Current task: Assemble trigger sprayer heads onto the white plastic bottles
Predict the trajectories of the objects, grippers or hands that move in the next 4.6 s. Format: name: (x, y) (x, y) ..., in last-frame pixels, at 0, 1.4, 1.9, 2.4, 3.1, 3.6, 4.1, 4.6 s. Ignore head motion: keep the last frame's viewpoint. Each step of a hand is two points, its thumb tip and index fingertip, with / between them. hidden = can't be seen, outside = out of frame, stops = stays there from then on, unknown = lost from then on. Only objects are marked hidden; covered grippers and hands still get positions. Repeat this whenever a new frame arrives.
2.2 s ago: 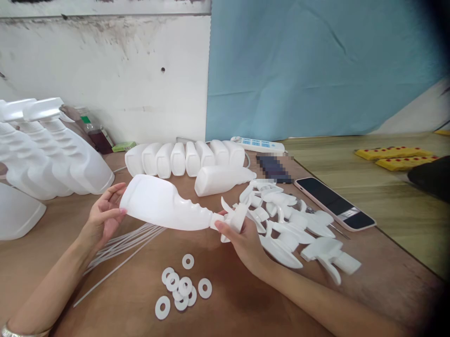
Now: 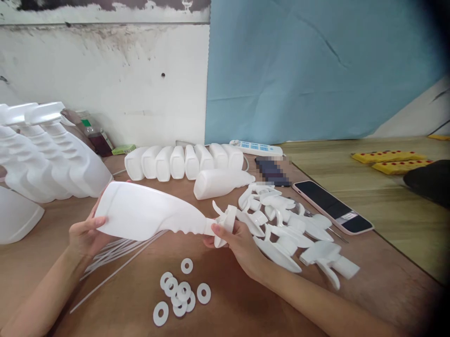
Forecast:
white plastic bottle: (148, 213) (166, 227) (176, 249) (95, 238) outside outside (42, 214) (42, 214)
white trigger sprayer head: (226, 226) hidden (267, 249) (91, 206) outside outside outside hidden
left hand: (108, 214)/(117, 187) (139, 209)/(145, 194) (155, 282)/(162, 224) unknown

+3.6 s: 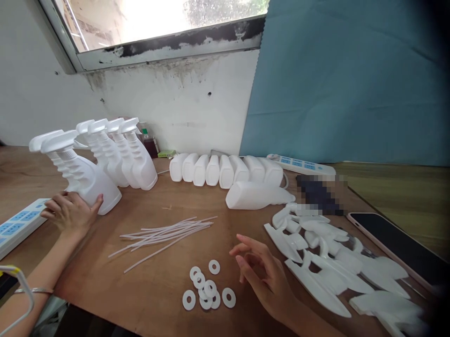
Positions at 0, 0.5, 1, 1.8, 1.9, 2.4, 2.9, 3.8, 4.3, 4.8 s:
white plastic bottle: (91, 185) (128, 195) stops
white trigger sprayer head: (60, 143) (75, 137) hidden hidden hidden hidden hidden hidden hidden hidden
white trigger sprayer head: (283, 242) (283, 242) (285, 242) (232, 245) (229, 248) (220, 258) (221, 257) (223, 253) (221, 255) (223, 259)
white ring gasket: (214, 267) (214, 267) (214, 267) (215, 245) (215, 245) (218, 252) (223, 252) (226, 253) (225, 256) (225, 261)
left hand: (106, 197)/(81, 190) (121, 203)/(107, 193) (217, 278)/(219, 262) (219, 244)/(213, 244) (219, 243)/(214, 244) (220, 246)/(217, 244) (221, 248)/(222, 251) (219, 258)/(223, 254) (223, 263)/(223, 259) (223, 268)/(224, 264)
right hand: (243, 259)/(238, 239) (244, 254)/(239, 236) (247, 248)/(245, 226) (237, 249)/(241, 230) (234, 251)/(235, 238) (224, 268)/(224, 243) (226, 264)/(224, 252) (227, 260)/(227, 245) (229, 260)/(225, 260) (229, 264)/(226, 264)

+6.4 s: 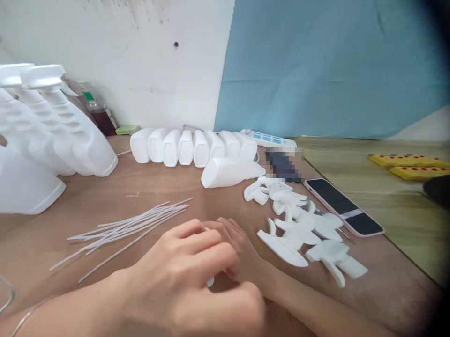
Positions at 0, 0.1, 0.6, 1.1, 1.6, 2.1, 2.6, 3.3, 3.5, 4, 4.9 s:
thin white dip tube: hidden hidden hidden (152, 215) (145, 159) (153, 161) (150, 160) (149, 154) (148, 150) (261, 152) (255, 212)
left hand: (229, 276)/(231, 298) (264, 304)/outside (154, 237)/(151, 245) (135, 225)/(132, 234) (183, 201)/(184, 201) (193, 215)/(188, 213) (191, 220)/(191, 212) (193, 228)/(198, 216) (193, 228)/(196, 215) (208, 232)/(214, 228) (203, 233)/(202, 240)

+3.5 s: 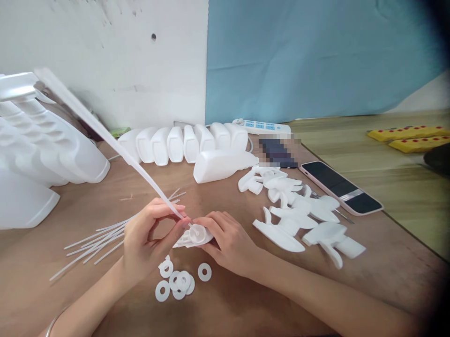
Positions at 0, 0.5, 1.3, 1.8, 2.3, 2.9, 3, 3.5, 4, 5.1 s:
white plastic bottle: (129, 145) (129, 145) (129, 145) (129, 145) (122, 150) (87, 159) (94, 162) (92, 165) (93, 169) (142, 194)
white trigger sprayer head: (194, 236) (198, 237) (199, 237) (196, 229) (206, 223) (252, 203) (254, 198) (254, 193) (257, 192) (220, 215)
thin white dip tube: (123, 153) (242, 142) (243, 204) (176, 163) (164, 163) (178, 172) (187, 166) (193, 162) (193, 162) hidden
left hand: (181, 226)/(180, 214) (197, 229)/(201, 224) (193, 229)/(192, 237) (130, 163)/(112, 142) (129, 161)/(104, 150) (35, 172)/(46, 171) (42, 176)/(52, 177) (37, 181)/(48, 174) (38, 181)/(50, 170) (92, 186)/(109, 168)
right hand: (197, 239)/(196, 225) (198, 238)/(197, 226) (202, 237)/(192, 226) (197, 238)/(202, 228) (204, 232)/(215, 224) (251, 205)/(249, 190) (252, 202)/(251, 187) (251, 195)/(252, 183) (251, 193)/(255, 184) (212, 223)/(216, 207)

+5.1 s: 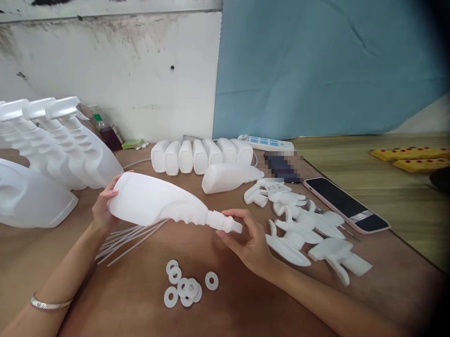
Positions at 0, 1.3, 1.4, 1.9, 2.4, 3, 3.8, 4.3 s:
white plastic bottle: (158, 200) (166, 199) (167, 197) (167, 198) (170, 193) (169, 199) stops
white trigger sprayer head: (229, 224) (234, 229) (235, 230) (234, 229) (233, 229) (232, 230) (237, 221) (238, 223)
left hand: (116, 191)/(130, 176) (130, 190)/(130, 178) (131, 190)/(129, 182) (118, 189)/(121, 195) (135, 192)/(125, 182) (141, 193)/(139, 176) (145, 202)/(139, 183) (141, 204)/(137, 177)
right hand: (221, 231)/(224, 216) (227, 214)/(232, 228) (228, 214)/(230, 226) (227, 215)/(237, 229) (226, 216)/(234, 229) (224, 217)/(230, 228) (245, 201)/(228, 198) (257, 231)/(237, 202)

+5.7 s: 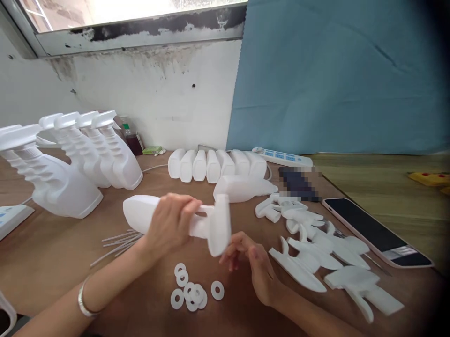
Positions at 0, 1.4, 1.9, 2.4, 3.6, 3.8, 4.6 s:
white plastic bottle: (153, 215) (67, 204) (68, 205) (72, 204) (99, 188) stops
white trigger sprayer head: (218, 225) (14, 151) (13, 153) (21, 150) (47, 138) hidden hidden
white ring gasket: (180, 271) (180, 271) (180, 271) (180, 271) (180, 271) (180, 271) (213, 256)
white trigger sprayer head: (268, 210) (268, 210) (268, 210) (268, 210) (268, 210) (268, 210) (252, 210)
left hand: (195, 217)/(201, 207) (49, 159)/(55, 156) (32, 152)/(48, 155) (85, 177)/(43, 157) (115, 194)/(104, 181) (188, 254)/(193, 251) (215, 257)/(209, 260)
right hand: (253, 245)/(227, 254) (233, 239)/(227, 256) (233, 239)/(223, 255) (229, 241)/(222, 259) (226, 248)/(220, 246) (233, 237)/(233, 223) (233, 234)/(232, 231)

